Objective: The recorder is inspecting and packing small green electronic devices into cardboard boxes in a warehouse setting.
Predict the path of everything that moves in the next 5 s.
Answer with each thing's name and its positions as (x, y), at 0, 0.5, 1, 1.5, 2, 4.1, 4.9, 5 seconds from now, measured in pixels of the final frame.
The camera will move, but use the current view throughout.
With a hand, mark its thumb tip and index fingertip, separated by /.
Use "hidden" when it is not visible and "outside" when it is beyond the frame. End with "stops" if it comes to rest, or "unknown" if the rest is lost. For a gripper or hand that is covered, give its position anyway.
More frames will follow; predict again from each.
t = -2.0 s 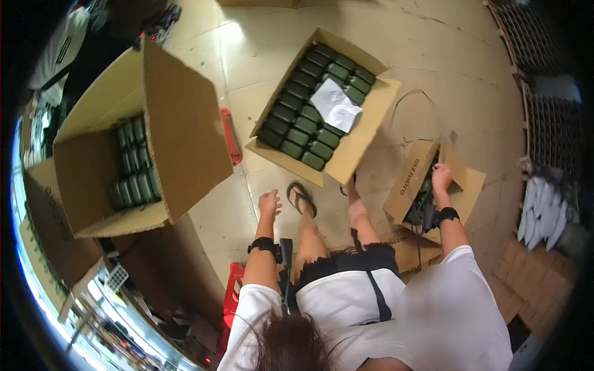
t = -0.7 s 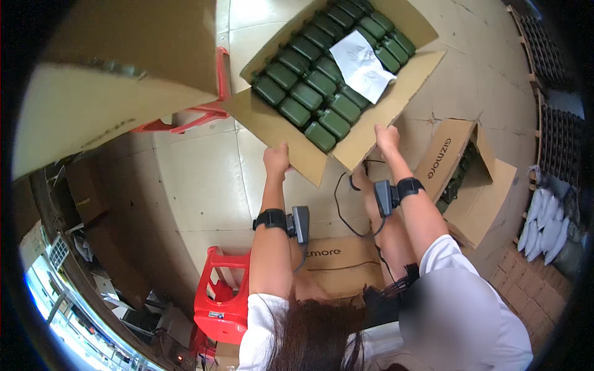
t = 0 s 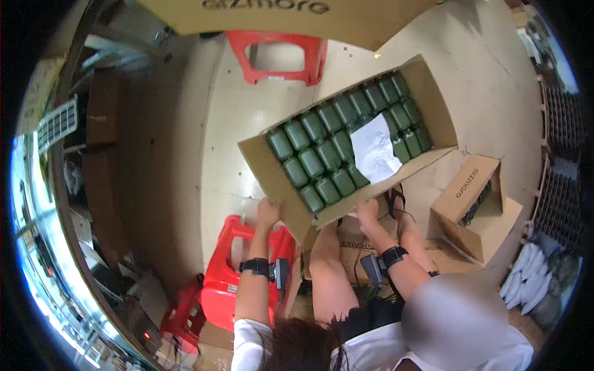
open cardboard box of green speakers: (348, 144) (356, 145) (361, 138) (361, 138) (361, 138) (361, 138) (351, 151) (349, 151)
red plastic stool: (239, 275) (239, 275) (239, 275) (239, 275) (231, 296) (223, 250) (207, 279) (207, 279)
left hand: (280, 196)/(279, 199) (315, 217)/(311, 219) (314, 250)/(307, 246) (282, 318)/(291, 313) (246, 284)/(260, 313) (218, 273)/(219, 283) (295, 204)/(292, 213) (293, 203)/(289, 212)
right hand: (356, 199)/(355, 198) (371, 197)/(370, 210) (459, 182)/(459, 185) (472, 140)/(469, 141) (459, 142)/(460, 141) (473, 174)/(478, 168) (434, 119)/(439, 118) (434, 122)/(438, 120)

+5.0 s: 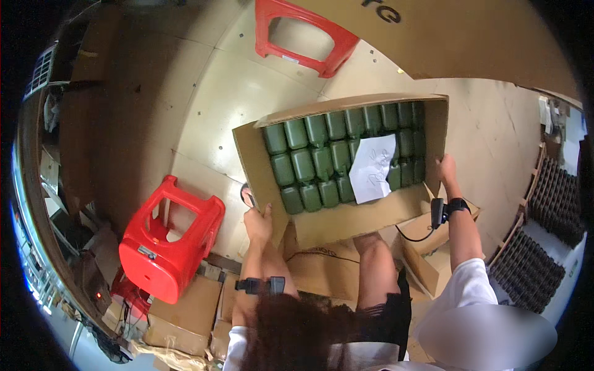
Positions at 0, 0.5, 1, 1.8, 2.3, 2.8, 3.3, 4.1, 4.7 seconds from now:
open cardboard box of green speakers: (343, 165) (289, 150) (234, 154) (236, 151) (237, 148) (235, 149) (232, 154) (226, 126) (238, 121)
left hand: (269, 204)/(263, 210) (202, 170)/(195, 177) (156, 171)/(151, 179) (162, 158)/(158, 168) (161, 161)/(156, 167) (162, 162)/(158, 169) (161, 157)/(157, 169) (158, 114)/(152, 123) (165, 109)/(161, 117)
right hand: (436, 159)/(440, 158) (401, 166)/(407, 170) (339, 164)/(346, 167) (349, 161)/(362, 163) (351, 163)/(359, 164) (352, 164)/(361, 162) (356, 163)/(367, 164) (349, 165)/(357, 169) (349, 158)/(356, 168)

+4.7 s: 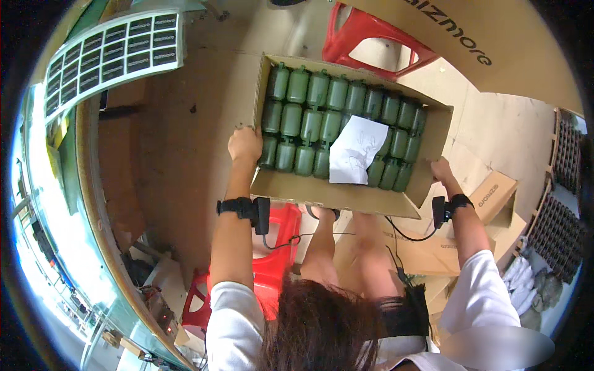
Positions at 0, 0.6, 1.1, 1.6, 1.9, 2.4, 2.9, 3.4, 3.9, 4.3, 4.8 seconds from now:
open cardboard box of green speakers: (346, 134) (323, 142) stops
white handwritten paper sheet: (356, 150) (356, 150) (321, 174) (263, 251) (234, 287) outside (166, 356) (163, 361) stops
red plastic stool: (265, 260) (265, 260) (265, 260) (265, 260) (265, 260) (265, 260) (265, 260) (256, 263) (271, 268) (310, 262) (263, 257)
left hand: (259, 128)/(251, 136) (260, 206)/(247, 193) (300, 248)/(291, 237) (256, 254)/(261, 246) (247, 303)/(246, 300) outside (188, 370)/(187, 367) (252, 307)/(237, 308) (292, 277)/(265, 277) (351, 293)/(341, 281) (278, 269)/(259, 256)
right hand: (426, 155)/(429, 162) (399, 165)/(402, 147) (347, 162)/(350, 151) (309, 209)/(311, 200) (327, 173)/(324, 170) (373, 142)/(371, 139) (343, 140)/(339, 128) (304, 136)/(304, 122) (317, 140)/(315, 138) (322, 140)/(316, 132) (327, 141)/(323, 128)

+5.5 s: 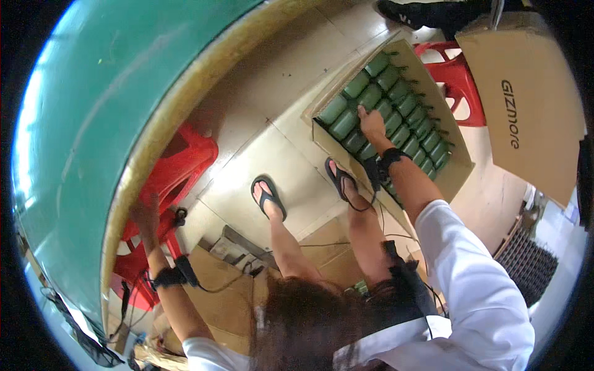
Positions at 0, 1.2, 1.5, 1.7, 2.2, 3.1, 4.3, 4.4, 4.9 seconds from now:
red plastic stool: (176, 172) (160, 260) (160, 260) (160, 260) hidden hidden hidden hidden hidden
left hand: (158, 192)/(138, 183) (218, 319)/(213, 300) unknown
right hand: (362, 109)/(370, 118) (498, 194)/(481, 215) unknown

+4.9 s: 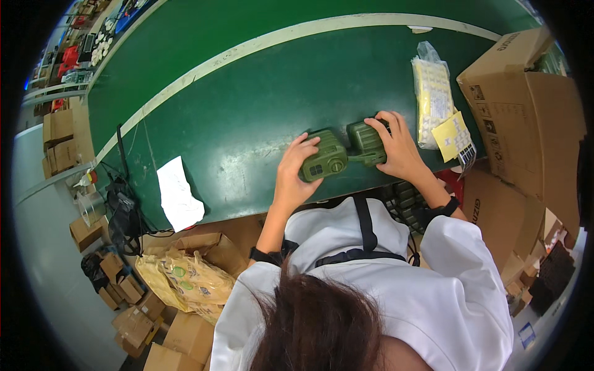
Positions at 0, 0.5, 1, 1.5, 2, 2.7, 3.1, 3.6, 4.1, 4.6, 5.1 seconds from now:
green portable speaker with strap: (323, 156) (320, 166) (318, 180) (338, 188) (337, 158) (335, 138) (316, 42) outside stops
green portable speaker with strap: (368, 142) (368, 143) (367, 143) (377, 129) (377, 129) (377, 129) (377, 129) (377, 129) (393, 132) (359, 144) (352, 194)
left hand: (323, 173)/(316, 150) (313, 185)/(302, 193) (306, 197)/(304, 205) (326, 165)/(322, 143) (298, 134)/(323, 121) (322, 152)/(318, 101) (289, 131)/(269, 97) (306, 156)/(308, 121) (373, 161)/(404, 133) (349, 188)/(370, 186) (345, 202)/(363, 224)
right hand: (383, 159)/(372, 122) (382, 157)/(371, 120) (380, 161)/(374, 116) (368, 164)/(346, 114) (365, 136)/(352, 120) (362, 138)/(352, 100) (335, 58)/(342, 29) (353, 17)/outside (426, 160)/(431, 141) (377, 199)/(369, 107) (372, 229)/(367, 141)

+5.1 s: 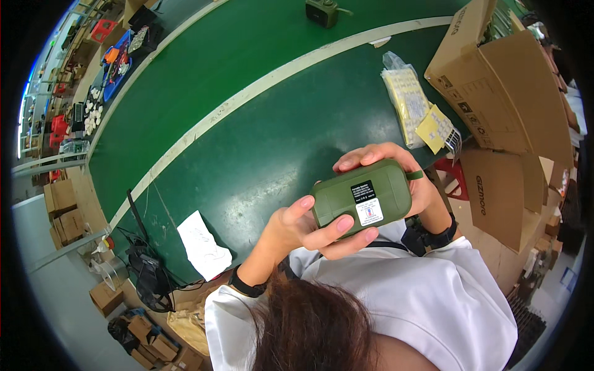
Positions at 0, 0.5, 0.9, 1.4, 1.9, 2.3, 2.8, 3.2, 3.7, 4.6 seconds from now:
green portable speaker with strap: (361, 198) (351, 179) (343, 176) (330, 172) (333, 177) (329, 174) (332, 183) (330, 181) (331, 185) (338, 172)
left hand: (358, 211)/(375, 222) (345, 211)/(360, 192) (338, 218)/(346, 173) (286, 162)/(310, 161) (288, 168)/(317, 162) (307, 183)/(320, 156) (327, 207)/(320, 156) (331, 207)/(321, 159) (329, 225)/(326, 170) (305, 167)/(308, 148)
right hand: (384, 224)/(361, 160) (410, 219)/(358, 126) (398, 203)/(352, 127) (361, 179)/(358, 151) (360, 189)/(360, 149) (358, 190)/(354, 137) (361, 186)/(355, 147) (357, 189)/(355, 155) (359, 200)/(365, 173) (364, 146)/(339, 154)

